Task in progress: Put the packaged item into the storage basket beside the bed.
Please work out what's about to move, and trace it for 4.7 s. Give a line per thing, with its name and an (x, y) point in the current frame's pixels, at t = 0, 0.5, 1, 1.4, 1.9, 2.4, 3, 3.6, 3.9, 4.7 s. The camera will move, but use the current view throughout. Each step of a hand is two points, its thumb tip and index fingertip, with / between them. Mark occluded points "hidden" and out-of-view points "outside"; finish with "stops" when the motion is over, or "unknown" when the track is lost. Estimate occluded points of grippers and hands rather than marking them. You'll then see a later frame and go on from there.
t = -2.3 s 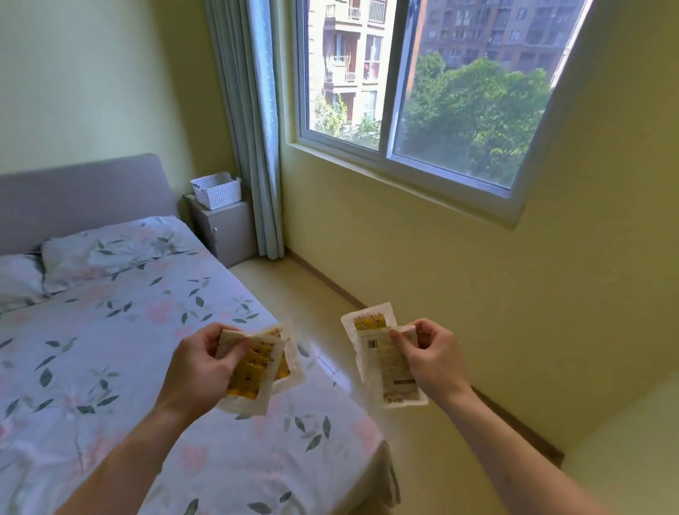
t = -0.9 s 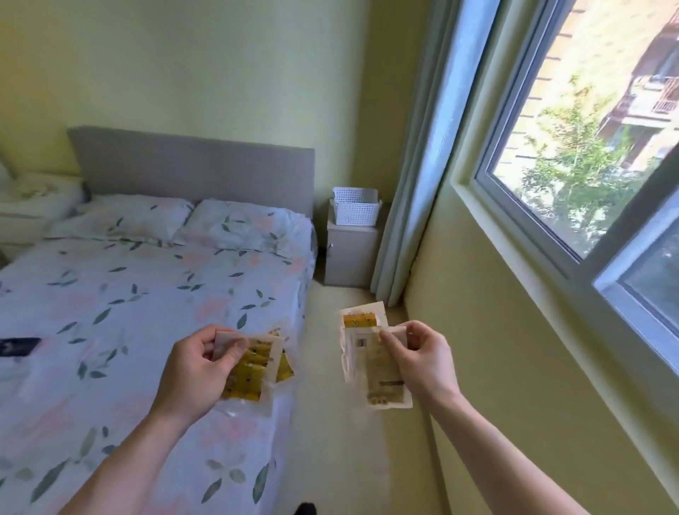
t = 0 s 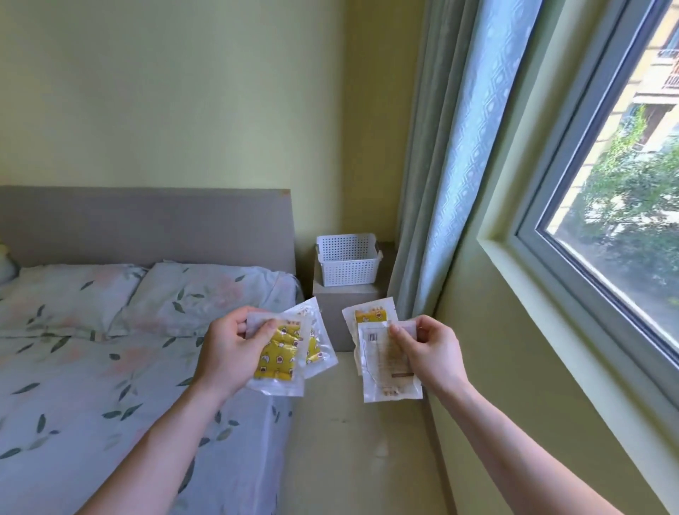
yellow snack packets: (286, 350) (287, 260) (310, 216) (320, 207) (322, 219) (326, 224) (337, 241) (337, 246) (332, 240) (338, 251)
white and yellow snack packets: (384, 356) (357, 260) (369, 228) (365, 223) (358, 241) (354, 258) (360, 237) (362, 241) (358, 243) (359, 250)
left hand: (274, 322)/(276, 324) (277, 247)/(277, 249) (305, 207)/(305, 210) (314, 200)/(314, 203) (319, 213)/(317, 215) (323, 221)/(319, 217) (334, 232)/(332, 235) (329, 245)/(332, 241) (328, 233)/(332, 234) (329, 246)/(335, 245)
right hand: (392, 322)/(400, 339) (359, 242)/(364, 251) (373, 215)/(377, 223) (368, 213)/(371, 218) (361, 234)/(363, 237) (358, 249)/(360, 254) (364, 232)/(365, 233) (365, 234)/(366, 236) (362, 234)/(362, 238) (364, 247)/(363, 245)

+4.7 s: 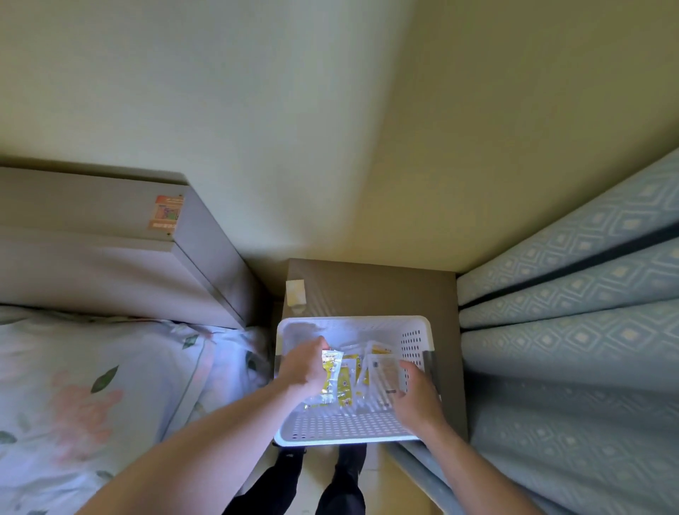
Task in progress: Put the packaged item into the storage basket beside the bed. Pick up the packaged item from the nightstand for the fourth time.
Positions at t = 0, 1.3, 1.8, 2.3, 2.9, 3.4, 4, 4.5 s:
yellow snack packets: (329, 376) (326, 406) (326, 406) hidden hidden hidden hidden hidden
white and yellow snack packets: (383, 380) (387, 409) (387, 409) hidden hidden hidden hidden hidden
left hand: (308, 364)/(325, 348) outside/(300, 499) outside unknown
right hand: (398, 392)/(396, 363) outside/(406, 496) outside unknown

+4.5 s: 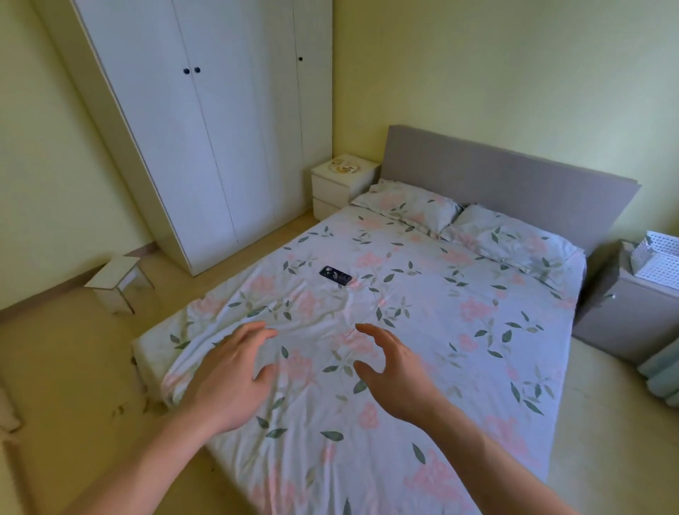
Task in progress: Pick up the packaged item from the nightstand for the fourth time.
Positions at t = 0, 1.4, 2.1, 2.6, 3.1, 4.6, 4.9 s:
left hand: (274, 360)/(277, 329) (24, 177)/(39, 166) (89, 125)/(100, 120) (142, 113)/(151, 109) (216, 110)/(223, 107) (313, 120)/(316, 120) (321, 126)/(323, 126)
right hand: (359, 358)/(358, 322) (82, 186)/(92, 173) (120, 140)/(133, 131) (167, 121)/(178, 113) (229, 121)/(239, 115) (332, 124)/(339, 124) (340, 131)/(346, 133)

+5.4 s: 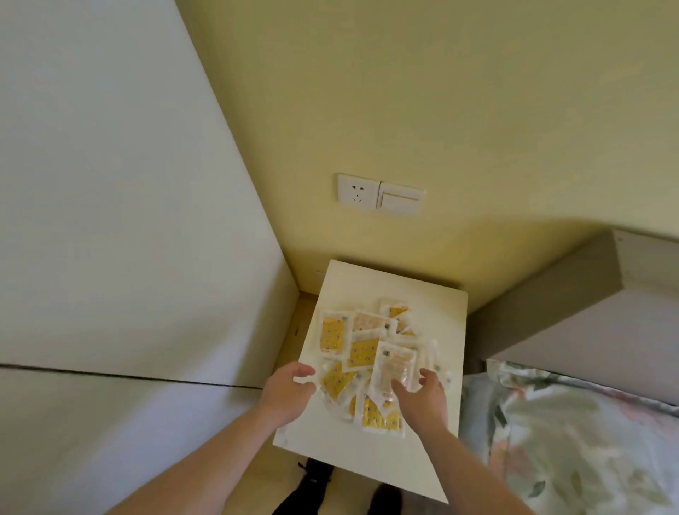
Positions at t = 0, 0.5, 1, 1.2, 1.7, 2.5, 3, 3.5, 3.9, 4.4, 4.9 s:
yellow snack packets: (333, 333) (331, 329) (329, 332) (331, 338) (351, 354) (339, 339) (337, 337) (333, 333) (344, 331) (331, 330) (319, 365)
white and yellow snack packets: (394, 368) (383, 370) (382, 391) (386, 395) (397, 371) (425, 427) (425, 428) (425, 425) (418, 418) (411, 421) (427, 458)
left hand: (311, 385)/(316, 369) (336, 342)/(317, 326) (333, 347)/(323, 340) (327, 347)/(327, 351) (349, 359)/(347, 354) (343, 344)/(331, 348) (352, 349)/(318, 343) (350, 342)/(316, 342) (359, 341)/(333, 337) (342, 342)/(335, 333) (318, 369)/(324, 363)
right hand: (393, 378)/(420, 369) (385, 376)/(400, 378) (380, 385)/(402, 391) (384, 394)/(390, 402) (394, 367)/(408, 371) (424, 414)/(431, 412) (425, 418)/(432, 416) (424, 414)/(431, 412) (420, 408)/(426, 406) (414, 413)/(418, 413) (429, 449)/(431, 444)

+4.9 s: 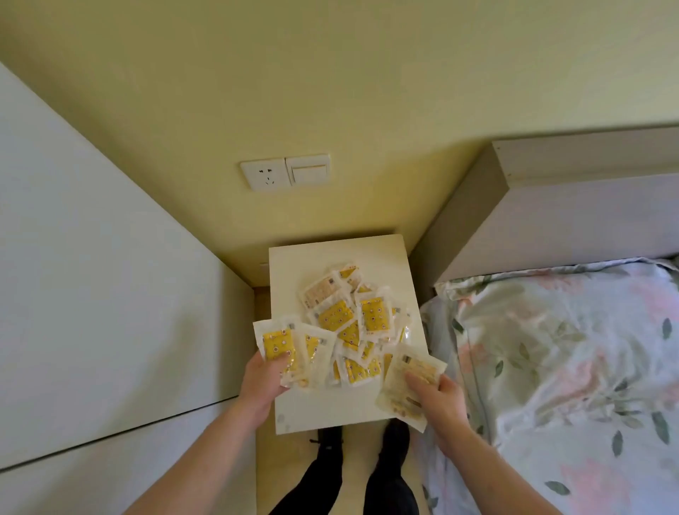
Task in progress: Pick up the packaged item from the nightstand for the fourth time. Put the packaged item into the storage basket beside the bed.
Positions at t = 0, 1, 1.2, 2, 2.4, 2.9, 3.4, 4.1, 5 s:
yellow snack packets: (291, 349) outside outside hidden hidden hidden hidden hidden hidden
white and yellow snack packets: (410, 385) outside outside hidden hidden hidden hidden hidden hidden
left hand: (290, 354)/(294, 346) outside outside unknown
right hand: (408, 379)/(409, 373) outside outside unknown

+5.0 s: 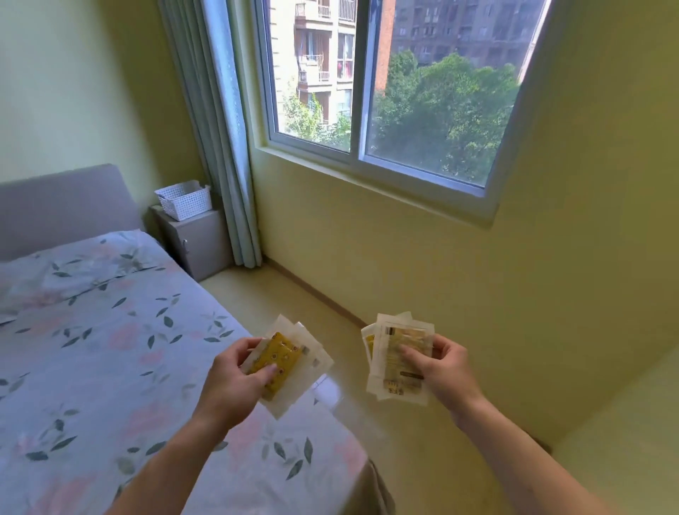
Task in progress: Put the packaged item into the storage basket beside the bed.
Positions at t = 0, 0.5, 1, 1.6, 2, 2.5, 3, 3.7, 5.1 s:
yellow snack packets: (285, 363) (349, 259) (346, 212) (263, 186) (235, 158) (202, 150) (164, 151) (158, 161) (173, 190)
white and yellow snack packets: (400, 359) (420, 248) (395, 201) (306, 167) (270, 151) (234, 146) (205, 147) (188, 168) (191, 184)
left hand: (278, 361)/(272, 341) (344, 262)/(339, 249) (341, 213)/(337, 204) (259, 186)/(254, 180) (232, 159)/(228, 154) (201, 151)/(197, 148) (162, 152)/(158, 149) (157, 162)/(155, 162) (169, 192)/(168, 191)
right hand: (401, 348)/(401, 341) (422, 242)/(420, 239) (395, 198)/(392, 197) (304, 162)/(302, 162) (270, 148)/(268, 148) (233, 143)/(232, 144) (203, 144)/(204, 146) (187, 167)/(187, 167) (192, 180)/(193, 183)

